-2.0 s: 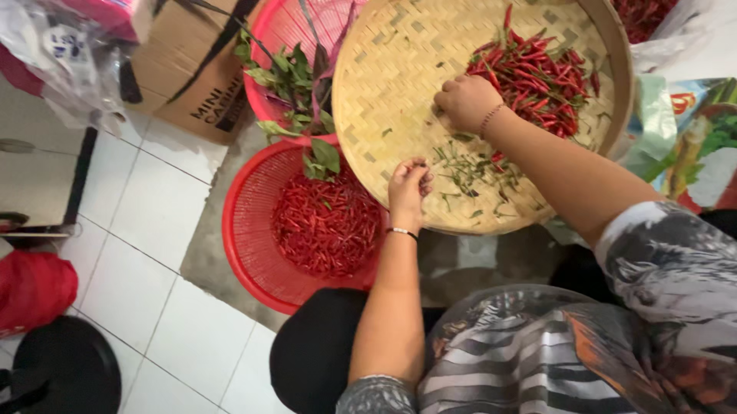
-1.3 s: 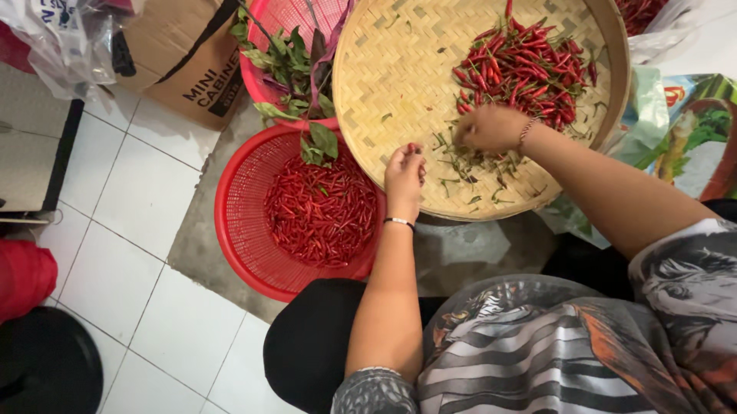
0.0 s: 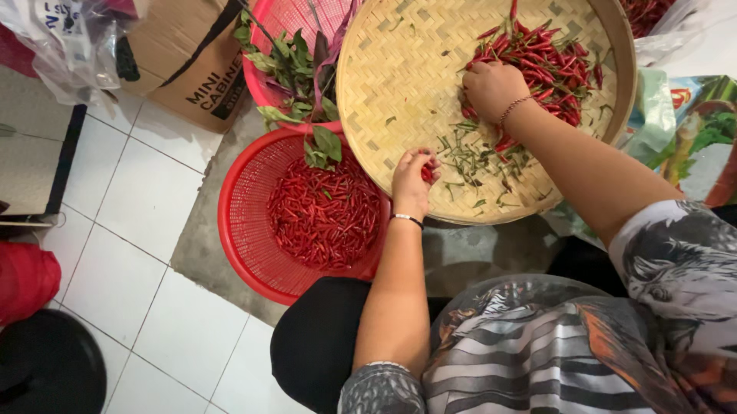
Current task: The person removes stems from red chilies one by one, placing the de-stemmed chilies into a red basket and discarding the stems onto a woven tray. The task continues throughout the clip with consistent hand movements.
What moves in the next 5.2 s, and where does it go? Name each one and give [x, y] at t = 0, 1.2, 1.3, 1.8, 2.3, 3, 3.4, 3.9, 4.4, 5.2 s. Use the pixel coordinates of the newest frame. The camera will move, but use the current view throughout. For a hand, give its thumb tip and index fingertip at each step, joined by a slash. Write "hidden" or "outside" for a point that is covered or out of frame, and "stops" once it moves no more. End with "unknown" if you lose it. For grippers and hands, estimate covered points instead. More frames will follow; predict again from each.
small bunch of red chilies: [427, 173] [430, 165] [423, 162] [432, 168] hidden hidden [441, 157] [443, 174] [433, 169] [372, 162]
left hand: [426, 154]/[428, 152] [430, 147]/[432, 149] [419, 146]/[421, 145] [435, 144]/[437, 142] [454, 156]/[456, 146] [458, 160]/[458, 157] [457, 155]/[451, 147] [460, 172]/[456, 163] [447, 167]/[442, 159] [379, 158]/[374, 156]
right hand: [470, 91]/[473, 87] [486, 121]/[486, 121] [514, 111]/[510, 106] [503, 138]/[497, 133] [481, 140]/[480, 130] [464, 145]/[461, 140] [459, 134]/[461, 140] [458, 146]/[448, 154] [449, 145]/[443, 151] [464, 137]/[468, 136]

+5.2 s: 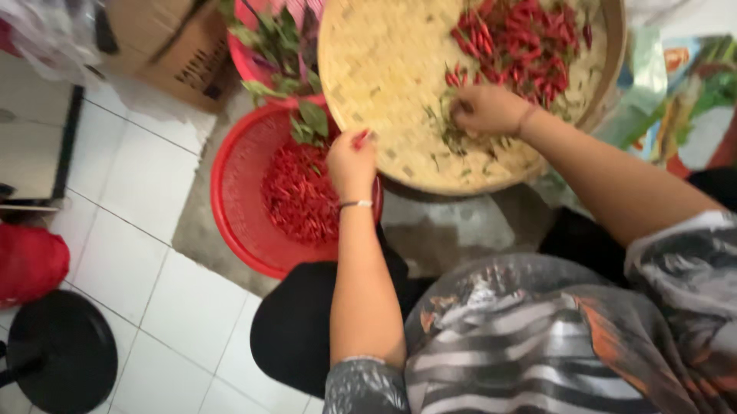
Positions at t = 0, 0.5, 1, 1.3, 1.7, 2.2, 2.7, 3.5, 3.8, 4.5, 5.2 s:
red chili: hidden [461, 99] [449, 109] [435, 109] [415, 96] hidden hidden hidden hidden hidden hidden
red chili: hidden hidden hidden hidden hidden hidden hidden [452, 96] [431, 105] [391, 129] hidden
left hand: [368, 135]/[363, 132] [351, 126]/[321, 110] [443, 110]/[447, 104] [436, 118]/[437, 112] [412, 104]/[415, 98] [419, 119]/[422, 102] [427, 124]/[425, 120] [435, 126]/[434, 117] [430, 110]/[433, 107] [386, 117]/[391, 114] [439, 116]/[436, 104]
right hand: [456, 110]/[460, 109] [480, 89]/[476, 83] [460, 89]/[455, 84] [454, 99]/[453, 100] [463, 83]/[459, 86] [463, 124]/[461, 118] [453, 106]/[453, 98] [456, 100]/[457, 94] [446, 114]/[443, 110] [449, 129]/[445, 133] [454, 71]/[460, 67]

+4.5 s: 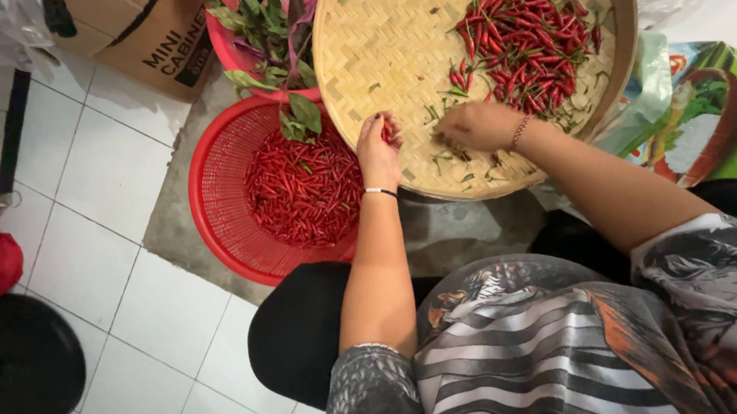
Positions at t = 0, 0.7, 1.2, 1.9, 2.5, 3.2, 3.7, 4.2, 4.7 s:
red chili: hidden [443, 81] [445, 110] hidden hidden hidden hidden hidden hidden
red chili: hidden hidden hidden [421, 98] [406, 120] hidden hidden hidden hidden
left hand: [383, 119]/[388, 115] [438, 120]/[434, 108] [433, 113]/[439, 108] [418, 107]/[423, 96] [401, 103]/[409, 106] [413, 113]/[419, 118] [416, 115]/[420, 111] [447, 117]/[449, 114] [311, 127]/[315, 130]
right hand: [447, 134]/[443, 137] [454, 75]/[460, 72] [451, 99]/[452, 97] [434, 114]/[429, 108] [447, 113]/[449, 111] [436, 134]/[432, 129] [455, 93]/[457, 87] [454, 107]/[452, 106] [484, 76]/[478, 74]

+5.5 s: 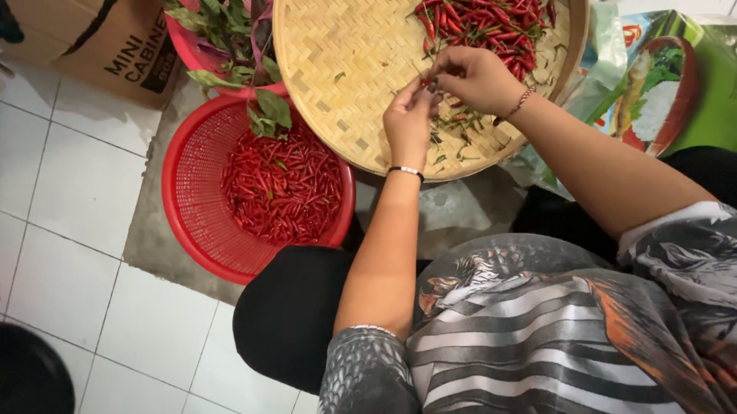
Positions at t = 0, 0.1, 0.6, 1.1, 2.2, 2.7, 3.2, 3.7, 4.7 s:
red chili: hidden hidden hidden hidden hidden hidden [439, 80] [419, 90] hidden
left hand: [426, 88]/[422, 74] [425, 92]/[424, 81] [426, 111]/[430, 103] [432, 103]/[427, 96] [418, 108]/[420, 104] [284, 140]/[275, 132] [403, 107]/[387, 91] [407, 90]/[413, 89] [416, 105]/[413, 109]
right hand: [439, 81]/[434, 76] [440, 81]/[434, 77] [436, 102]/[440, 95] [445, 92]/[442, 88] [432, 93]/[434, 88] [465, 97]/[462, 87] [455, 78]/[451, 73] [441, 90]/[434, 89] [437, 99]/[434, 96]

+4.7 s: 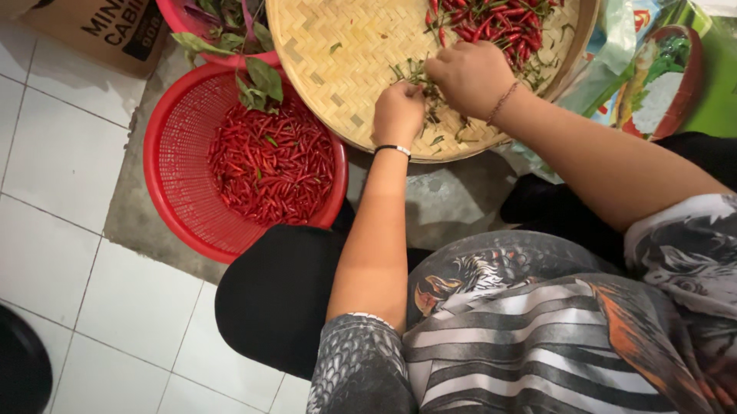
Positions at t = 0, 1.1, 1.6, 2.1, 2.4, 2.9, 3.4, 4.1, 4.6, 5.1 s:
red chili: hidden hidden hidden hidden hidden hidden [437, 64] [406, 98] [411, 113] [404, 110]
left hand: [421, 87]/[417, 91] [447, 96]/[435, 94] [435, 101]/[421, 104] [420, 106]/[404, 118] [418, 78]/[419, 73] [280, 109]/[286, 112] [396, 100]/[385, 82] [403, 102]/[408, 96] [407, 92]/[405, 84] [413, 101]/[414, 103]
right hand: [444, 81]/[441, 78] [449, 80]/[449, 77] [465, 69]/[469, 60] [468, 56]/[468, 47] [436, 63]/[436, 63] [445, 47]/[450, 48] [441, 63]/[439, 62] [435, 62]/[442, 60] [424, 74]/[426, 70] [434, 104]/[427, 100]

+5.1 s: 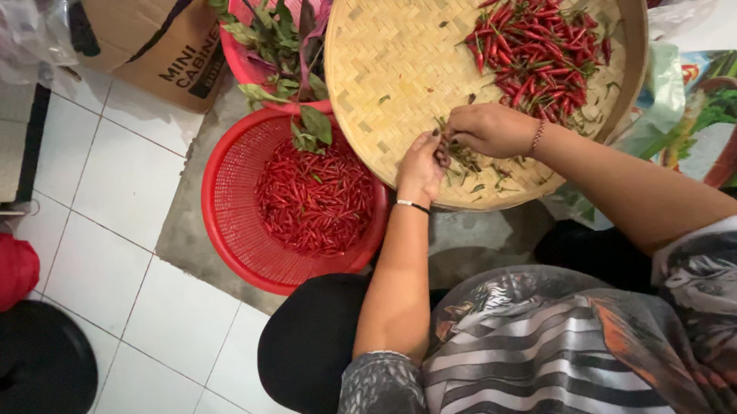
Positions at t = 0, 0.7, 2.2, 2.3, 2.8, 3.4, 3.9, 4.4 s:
red chili: hidden hidden hidden hidden [453, 131] [430, 155] [434, 153] [414, 146]
red chili: hidden hidden hidden hidden hidden [482, 114] [446, 130] [418, 129]
left hand: [438, 134]/[439, 136] [415, 127]/[421, 121] [374, 130]/[349, 111] [415, 125]/[397, 103] [442, 126]/[447, 127] [430, 136]/[437, 127] [437, 127]/[439, 125] [407, 125]/[407, 122]
right hand: [457, 140]/[451, 136] [476, 54]/[491, 41] [503, 111]/[498, 103] [505, 114]/[501, 107] [466, 132]/[466, 124] [495, 117]/[493, 110] [459, 139]/[455, 126] [477, 110]/[479, 109]

